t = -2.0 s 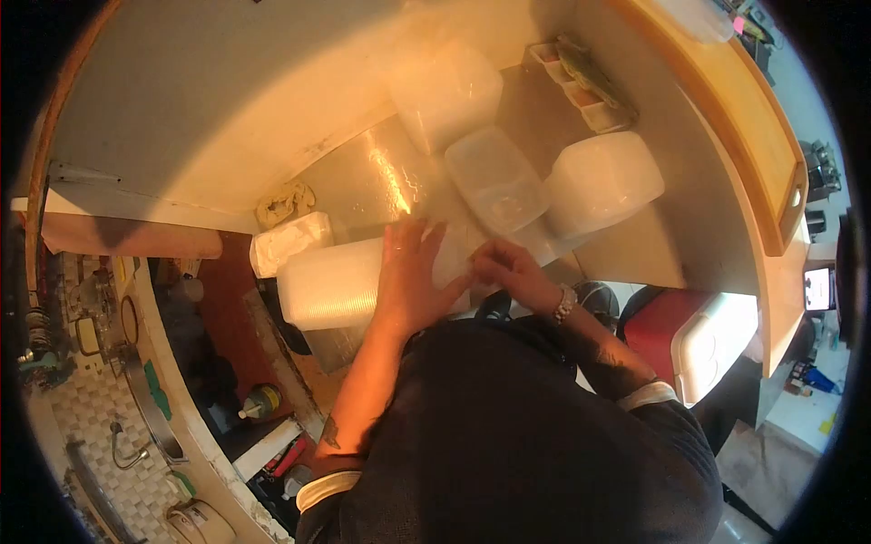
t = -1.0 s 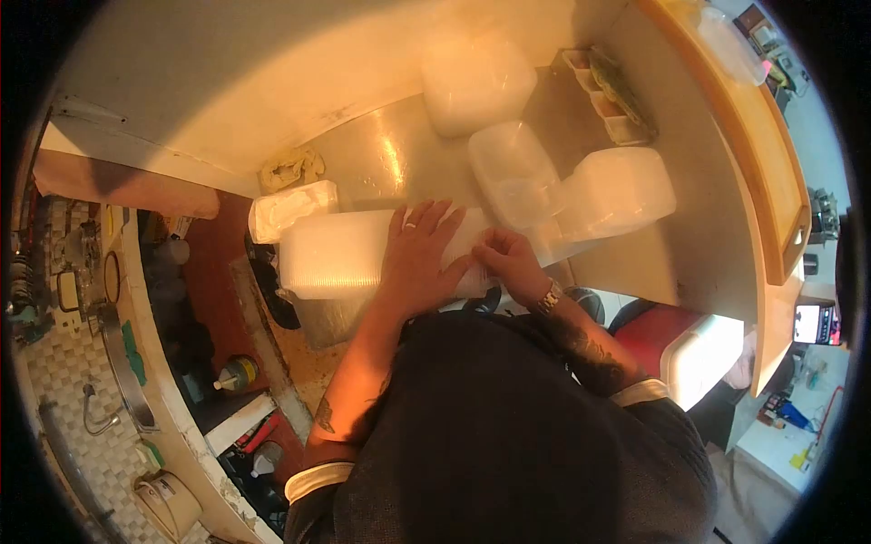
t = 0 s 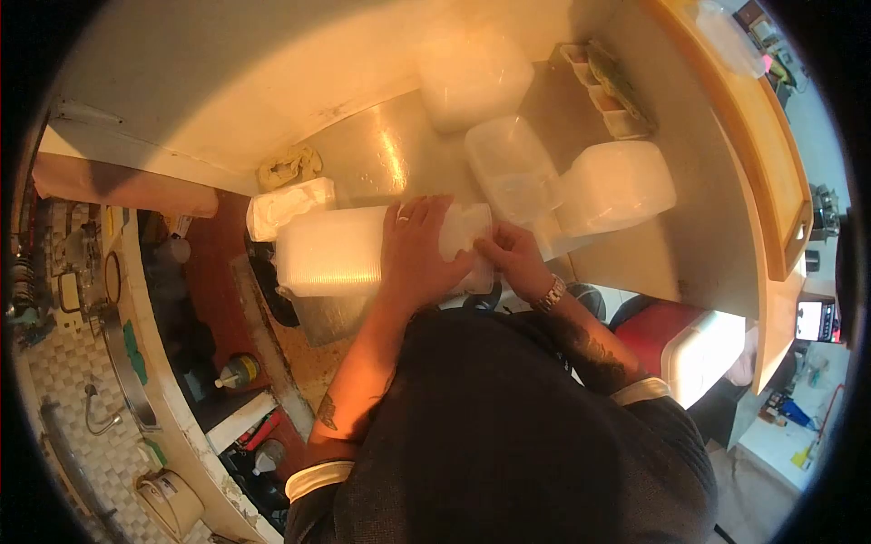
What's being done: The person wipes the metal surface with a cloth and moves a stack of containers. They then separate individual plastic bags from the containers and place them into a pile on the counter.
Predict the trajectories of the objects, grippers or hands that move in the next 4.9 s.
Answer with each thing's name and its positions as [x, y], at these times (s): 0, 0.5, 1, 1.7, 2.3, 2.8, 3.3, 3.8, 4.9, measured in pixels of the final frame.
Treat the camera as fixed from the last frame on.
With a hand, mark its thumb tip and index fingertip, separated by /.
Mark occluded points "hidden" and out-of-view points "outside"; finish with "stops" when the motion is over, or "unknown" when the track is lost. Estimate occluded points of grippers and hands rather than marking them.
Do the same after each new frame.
small bunch of clear plastic containers: [470, 246] [483, 249] [512, 168] [517, 163] [517, 163] [517, 163] hidden hidden hidden
small bunch of clear plastic containers: hidden hidden hidden hidden [463, 246] [493, 243] [519, 164] stops
left hand: [459, 249]/[449, 196] [460, 249]/[449, 198] [459, 250]/[454, 201] [455, 250]/[433, 196] [445, 250]/[429, 203] [442, 250]/[427, 203] [442, 254]/[427, 206] [442, 246]/[427, 201] [434, 245]/[427, 204]
right hand: [476, 239]/[482, 247] [489, 245]/[493, 247] [553, 216]/[540, 210] [468, 246]/[465, 247] [464, 239]/[466, 246] [507, 233]/[512, 235] [555, 219]/[540, 208] [457, 239]/[448, 245] [450, 235]/[456, 243]

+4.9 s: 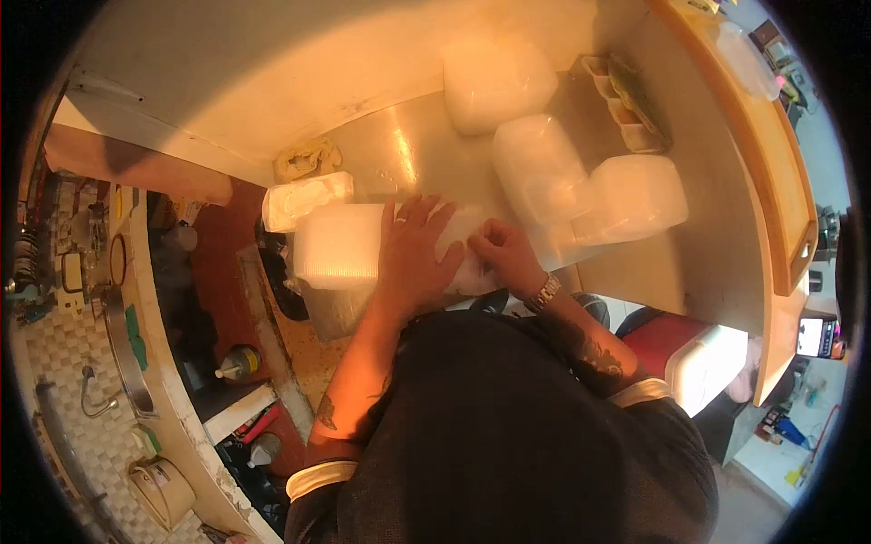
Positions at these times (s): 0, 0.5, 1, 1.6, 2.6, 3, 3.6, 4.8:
small bunch of clear plastic containers: [470, 248] [469, 248] [478, 250] [542, 200] [543, 166] [538, 170] [532, 167] [532, 167]
right hand: [470, 236]/[476, 244] [468, 238]/[476, 246] [475, 238]/[484, 246] [566, 228]/[572, 228] [530, 224]/[534, 198] [530, 224]/[529, 198] [452, 238]/[448, 245] [455, 237]/[459, 242]

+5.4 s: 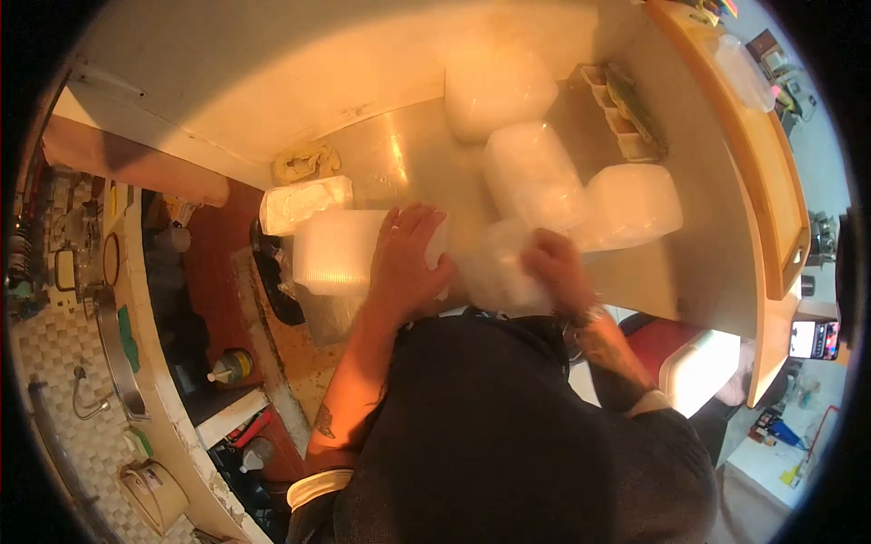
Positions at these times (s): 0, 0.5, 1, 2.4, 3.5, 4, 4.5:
small bunch of clear plastic containers: [501, 265] [541, 174] [539, 176] [539, 176] [539, 176] [539, 176] hidden
small bunch of clear plastic containers: hidden hidden hidden [435, 253] [441, 256] [471, 251] [564, 151]
right hand: [520, 253]/[528, 257] [570, 234]/[556, 222] [466, 243]/[469, 231] [434, 235]/[435, 245] [442, 238]/[445, 247] [482, 234]/[484, 240] [582, 231]/[574, 218]

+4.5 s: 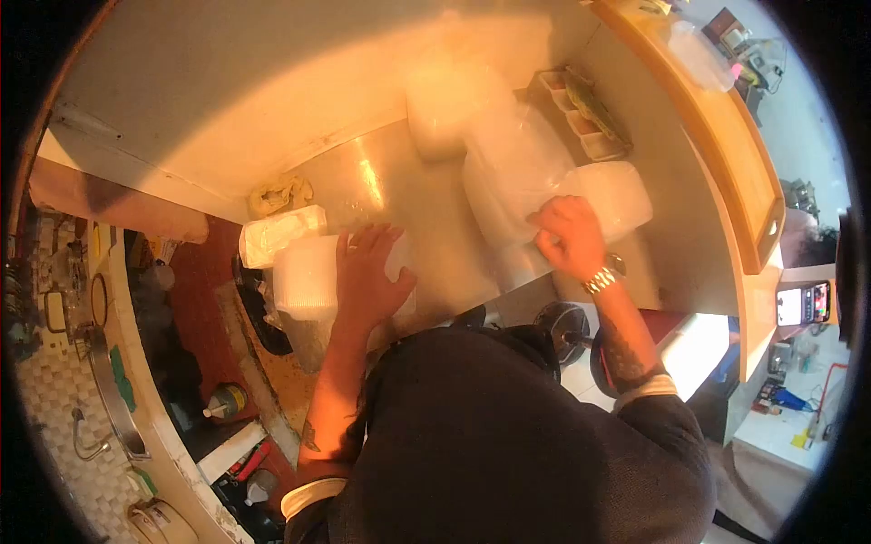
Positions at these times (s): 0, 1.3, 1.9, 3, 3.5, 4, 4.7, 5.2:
long nested stack of plastic containers: [338, 276] [321, 277] [321, 278] [331, 278] [326, 280] [319, 279] stops
small bunch of clear plastic containers: [520, 160] [502, 180] [502, 180] hidden hidden hidden hidden hidden
small bunch of clear plastic containers: hidden [400, 272] [398, 275] [517, 174] [508, 172] stops
left hand: [402, 270]/[397, 231] [387, 268]/[376, 234] [388, 269]/[378, 233] [389, 274]/[375, 237] [380, 269]/[371, 232] stops
right hand: [547, 234]/[537, 223] [400, 255]/[396, 263] [397, 255]/[399, 264] [546, 234]/[539, 223] [393, 259]/[394, 267] stops

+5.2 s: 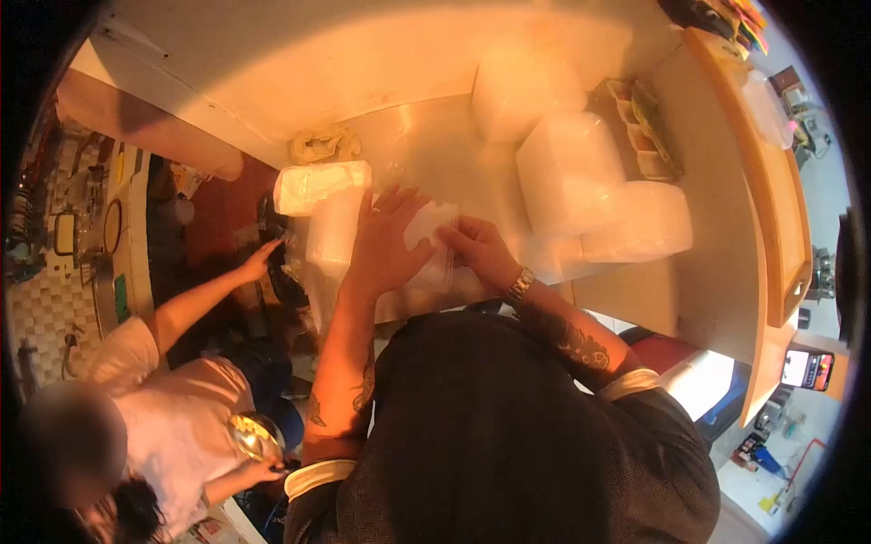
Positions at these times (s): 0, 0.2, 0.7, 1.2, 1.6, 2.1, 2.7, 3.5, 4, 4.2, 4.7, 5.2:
small bunch of clear plastic containers: [435, 245] [437, 245] [632, 199] [583, 166] [578, 168] [578, 168] [578, 168] hidden hidden hidden hidden hidden
small bunch of clear plastic containers: hidden hidden hidden hidden hidden [419, 243] [419, 244] [602, 144] [581, 165] stops
left hand: [427, 242]/[424, 197] [422, 240]/[425, 198] [425, 240]/[427, 200] [422, 244]/[426, 203] [425, 239]/[414, 192] [410, 243]/[402, 199] [409, 242]/[403, 198] [412, 242]/[406, 200] [413, 242]/[407, 200] [411, 239]/[405, 198] [401, 226]/[388, 197] [402, 225]/[399, 200]
right hand: [442, 228]/[438, 237] [443, 229]/[440, 238] [660, 265]/[659, 258] [600, 237]/[588, 219] [436, 231]/[427, 241] [424, 231]/[420, 246] [428, 231]/[424, 244] [627, 195]/[643, 197] [599, 231]/[605, 217] [503, 247]/[507, 231] [400, 250]/[400, 253] [406, 250]/[406, 254]

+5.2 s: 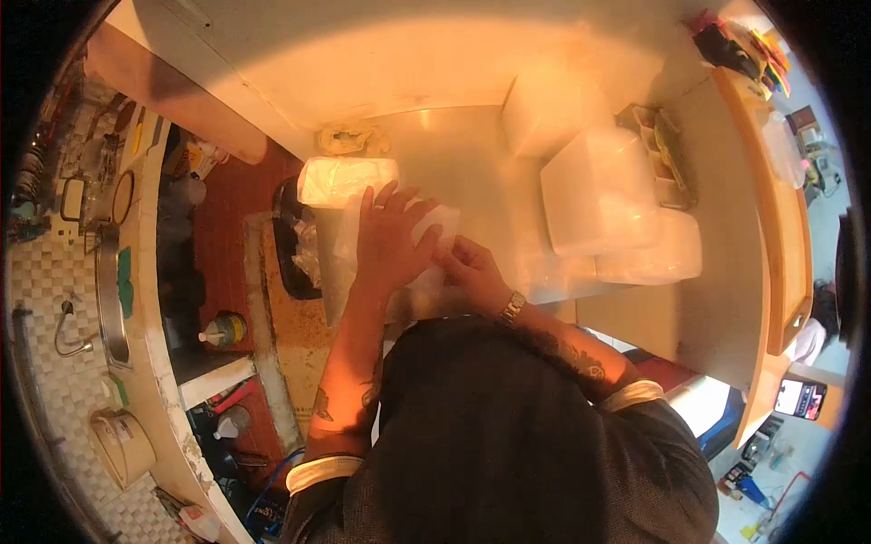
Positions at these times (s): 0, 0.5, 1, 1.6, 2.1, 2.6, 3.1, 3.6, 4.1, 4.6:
small bunch of clear plastic containers: [438, 246] [441, 252] [440, 250] [485, 247] [506, 247] [724, 174] [614, 190] stops
right hand: [436, 252]/[434, 256] [444, 257]/[437, 256] [434, 254]/[434, 256] [500, 266]/[496, 255] [524, 267]/[517, 247] [697, 252]/[701, 245] [639, 258]/[636, 238] [431, 268]/[438, 267] [438, 264]/[445, 269] [447, 266]/[448, 267]

